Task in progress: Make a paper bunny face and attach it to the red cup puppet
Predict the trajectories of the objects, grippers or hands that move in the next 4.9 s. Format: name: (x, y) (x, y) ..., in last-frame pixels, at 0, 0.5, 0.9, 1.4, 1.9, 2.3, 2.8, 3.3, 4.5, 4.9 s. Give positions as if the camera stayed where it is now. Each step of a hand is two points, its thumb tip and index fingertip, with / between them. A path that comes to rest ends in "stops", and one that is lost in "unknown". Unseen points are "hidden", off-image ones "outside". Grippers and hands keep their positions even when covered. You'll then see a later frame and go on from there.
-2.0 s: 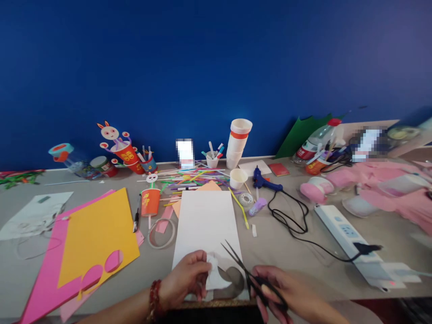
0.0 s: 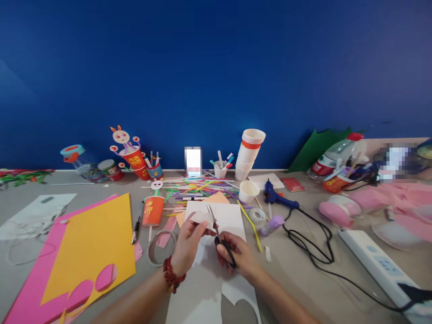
left hand: (208, 220)/(210, 219) (207, 222)/(210, 220) (207, 222)/(210, 222) (206, 221)/(209, 222) (205, 220)/(208, 218) (204, 221)/(208, 220) (203, 220)/(206, 220) (203, 220)/(206, 220) (204, 223)/(205, 226) (204, 222)/(205, 226)
right hand: (215, 245)/(222, 250) (216, 247)/(224, 252) (216, 247)/(224, 253) (216, 247)/(226, 253) (217, 248)/(227, 253) (218, 248)/(227, 253) (219, 249)/(228, 253) (221, 250)/(230, 252) stops

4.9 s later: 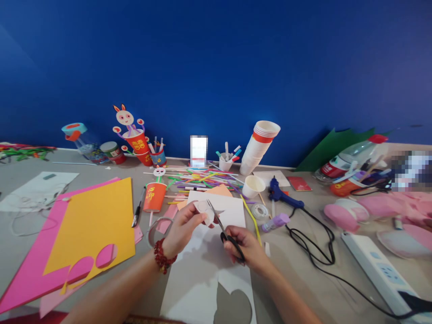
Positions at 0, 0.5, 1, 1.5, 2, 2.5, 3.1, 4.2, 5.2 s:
left hand: (206, 213)/(207, 217) (206, 213)/(207, 217) (206, 213)/(208, 217) (206, 211)/(207, 217) (205, 211)/(207, 217) (204, 209)/(199, 217) (201, 208)/(197, 215) (206, 209)/(208, 210) (211, 214)/(211, 216)

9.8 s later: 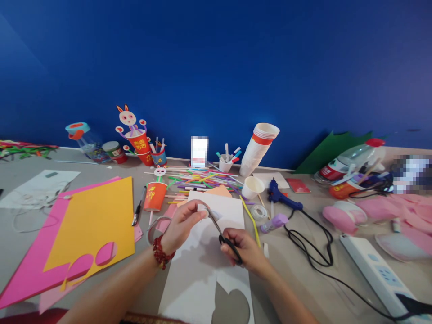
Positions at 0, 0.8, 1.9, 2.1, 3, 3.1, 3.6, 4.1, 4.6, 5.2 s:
left hand: (207, 210)/(209, 212) (207, 213)/(209, 217) (207, 213)/(208, 219) (208, 214)/(207, 220) (207, 213)/(204, 220) (207, 213)/(203, 220) (206, 212)/(201, 220) (206, 211)/(200, 219) (206, 211)/(202, 219) (208, 213)/(204, 221)

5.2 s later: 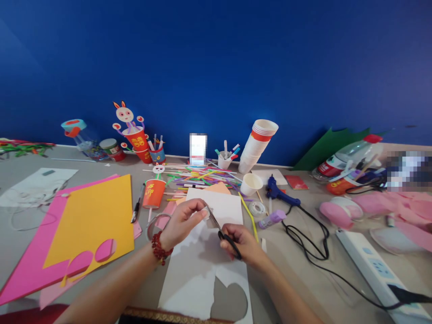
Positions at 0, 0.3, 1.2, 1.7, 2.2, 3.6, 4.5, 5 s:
black-handled scissors: (222, 232) (222, 232) (222, 232) (222, 232) (222, 233) (223, 232) (225, 226) (230, 218)
white paper scrap: (207, 213) (206, 213) (206, 213) (205, 213) (205, 214) (206, 215) (189, 244) (189, 244)
right hand: (219, 243)/(228, 244) (220, 243)/(229, 244) (222, 242)/(229, 244) (221, 242)/(230, 245) (220, 245)/(227, 244) (219, 243)/(230, 244) (223, 237)/(231, 238) (224, 224)/(232, 229)

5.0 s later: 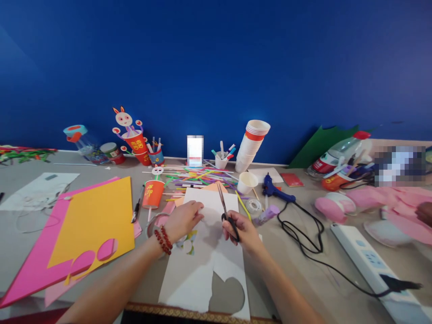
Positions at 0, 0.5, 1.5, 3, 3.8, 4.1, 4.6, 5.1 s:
black-handled scissors: (226, 215) (224, 217) (227, 215) (215, 230) stops
white paper scrap: (188, 242) (187, 241) (198, 228) (202, 208) stops
left hand: (202, 215)/(204, 211) (183, 241)/(182, 240) (201, 223)/(202, 222) (204, 209)/(203, 212) stops
right hand: (220, 220)/(228, 226) (217, 223)/(226, 227) (214, 233)/(218, 224) (208, 241)/(219, 242) (208, 239)/(219, 243) stops

